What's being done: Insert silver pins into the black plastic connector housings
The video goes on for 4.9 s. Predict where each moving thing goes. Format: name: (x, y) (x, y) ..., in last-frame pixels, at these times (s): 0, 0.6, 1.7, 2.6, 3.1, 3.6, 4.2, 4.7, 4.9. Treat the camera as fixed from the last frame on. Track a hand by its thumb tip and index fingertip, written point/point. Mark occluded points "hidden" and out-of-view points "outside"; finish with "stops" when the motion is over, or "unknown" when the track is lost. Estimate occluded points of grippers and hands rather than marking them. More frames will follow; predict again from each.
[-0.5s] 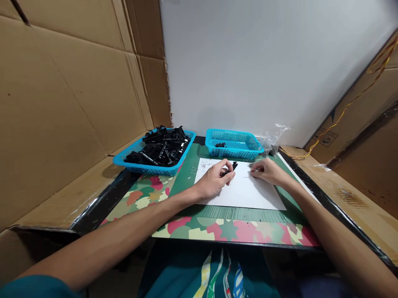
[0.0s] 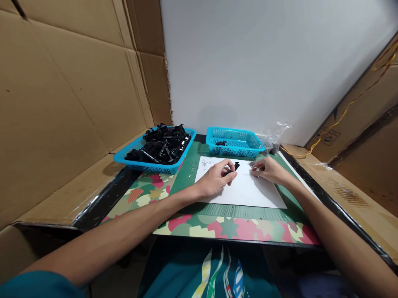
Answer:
black plastic connector housing: (233, 169) (234, 165) (232, 165) (229, 161) (224, 156) (225, 158) (226, 159) (229, 161) (234, 167)
left hand: (239, 173)/(233, 174) (241, 175)/(244, 179) (241, 170)/(240, 179) (236, 166)/(234, 155) (232, 160)/(228, 158) (232, 162)/(229, 161) (230, 163)/(230, 157) (230, 170)/(232, 164) (236, 175)/(235, 177)
right hand: (252, 172)/(256, 176) (248, 168)/(249, 171) (242, 168)/(241, 172) (243, 171)/(243, 175) (253, 169)/(252, 173) (234, 185)/(231, 186) (232, 182)/(231, 183) (236, 179)/(238, 181) (239, 173)/(242, 176)

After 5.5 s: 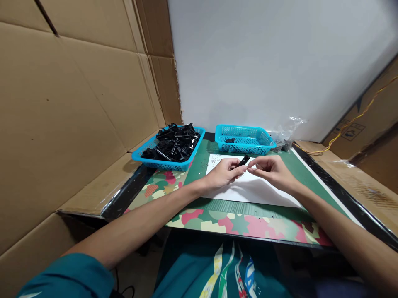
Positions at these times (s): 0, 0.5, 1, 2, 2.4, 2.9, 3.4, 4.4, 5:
black plastic connector housing: (243, 162) (243, 164) (243, 162) (246, 163) (244, 166) (243, 165) (245, 170) (249, 176) (246, 178)
left hand: (252, 166)/(241, 174) (249, 168)/(239, 175) (245, 163)/(249, 166) (245, 162)/(246, 165) (246, 163)/(243, 169) (246, 163)/(244, 168) (247, 164)/(247, 175) (248, 178)/(248, 175) (246, 182)/(245, 179)
right hand: (248, 169)/(248, 173) (247, 170)/(249, 173) (252, 167)/(251, 171) (249, 174)/(245, 178) (249, 177)/(246, 181) (249, 174)/(243, 175) (252, 173)/(244, 176) (264, 155)/(255, 164) (252, 165)/(252, 170)

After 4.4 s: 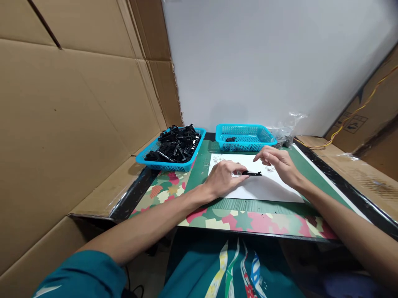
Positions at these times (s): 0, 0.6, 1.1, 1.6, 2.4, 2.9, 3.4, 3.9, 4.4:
left hand: (249, 176)/(250, 172) (248, 180)/(247, 177) (245, 180)/(246, 178) (247, 180)/(246, 180) (249, 179)/(247, 180) (248, 179)/(247, 179) (246, 180)/(246, 180) (248, 180)/(247, 181) (244, 173)/(244, 172)
right hand: (264, 152)/(256, 162) (252, 163)/(253, 167) (247, 170)/(246, 176) (247, 174)/(250, 177) (247, 169)/(251, 174) (246, 171)/(251, 175) (244, 169)/(249, 175) (246, 172)/(252, 176) (253, 153)/(259, 160)

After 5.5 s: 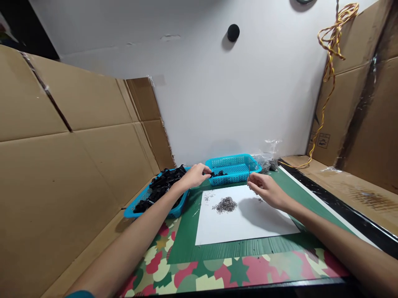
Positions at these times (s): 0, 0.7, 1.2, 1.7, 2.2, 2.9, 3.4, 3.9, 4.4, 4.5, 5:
black plastic connector housing: hidden hidden hidden hidden hidden (174, 169) (225, 204) (225, 198) (223, 198) (222, 198) (226, 200)
left hand: (211, 174)/(212, 174) (177, 183)/(176, 181) (174, 181)/(173, 183) (169, 180)/(171, 182) (170, 169)/(173, 171) (180, 154)/(178, 169) (224, 183)/(222, 194) (239, 196)/(237, 197) (236, 194)/(232, 202) (235, 193)/(231, 201) (239, 196)/(236, 203)
right hand: (248, 182)/(253, 188) (247, 185)/(251, 190) (254, 173)/(258, 179) (266, 193)/(266, 196) (262, 193)/(263, 196) (257, 189)/(260, 192) (258, 193)/(259, 194) (242, 196)/(245, 196) (234, 198)/(235, 199) (232, 199)/(236, 201) (234, 199)/(240, 201)

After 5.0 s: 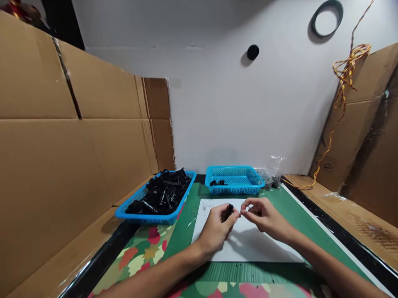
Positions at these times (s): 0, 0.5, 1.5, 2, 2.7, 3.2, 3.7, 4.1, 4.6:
black plastic connector housing: (228, 213) (242, 215) (246, 228) (245, 226) (244, 226) (246, 224) (249, 223) (249, 224) (241, 211)
thin metal rod tool: hidden hidden (252, 214) (251, 213) (261, 198) hidden hidden hidden hidden
left hand: (242, 210)/(237, 218) (252, 223)/(253, 227) (253, 234)/(247, 244) (250, 229)/(243, 245) (251, 231)/(248, 241) (250, 229)/(248, 239) (249, 225)/(245, 241) (248, 224)/(244, 241) (247, 221)/(247, 220)
right hand: (237, 213)/(242, 216) (252, 207)/(258, 213) (255, 226)/(258, 230) (252, 223)/(258, 229) (255, 198)/(254, 211) (249, 214)/(252, 221) (251, 220)/(254, 224) (251, 222)/(254, 224) (265, 218)/(267, 223)

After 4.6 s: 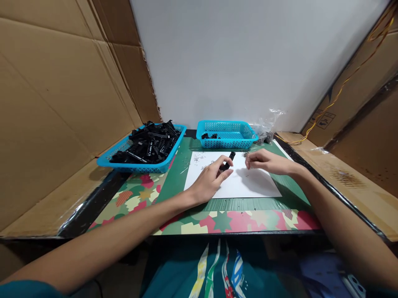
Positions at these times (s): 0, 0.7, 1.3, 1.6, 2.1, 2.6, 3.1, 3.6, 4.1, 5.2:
black plastic connector housing: (228, 161) (210, 148) (214, 153) (217, 155) (217, 161) (217, 160) (217, 157) (221, 154) (220, 151) (226, 155)
left hand: (233, 170)/(232, 169) (215, 154)/(214, 157) (219, 158)/(220, 161) (222, 163)/(224, 163) (224, 170)/(225, 169) (222, 167)/(224, 168) (224, 165)/(226, 163) (225, 163)/(226, 166) (221, 161)/(223, 153) (225, 165)/(229, 150)
right hand: (250, 167)/(251, 171) (230, 173)/(227, 174) (230, 173)/(229, 176) (227, 167)/(233, 172) (223, 164)/(230, 169) (225, 166)/(227, 169) (226, 161)/(229, 165) (227, 162)/(228, 166) (233, 162)/(232, 166) (231, 166)/(231, 173)

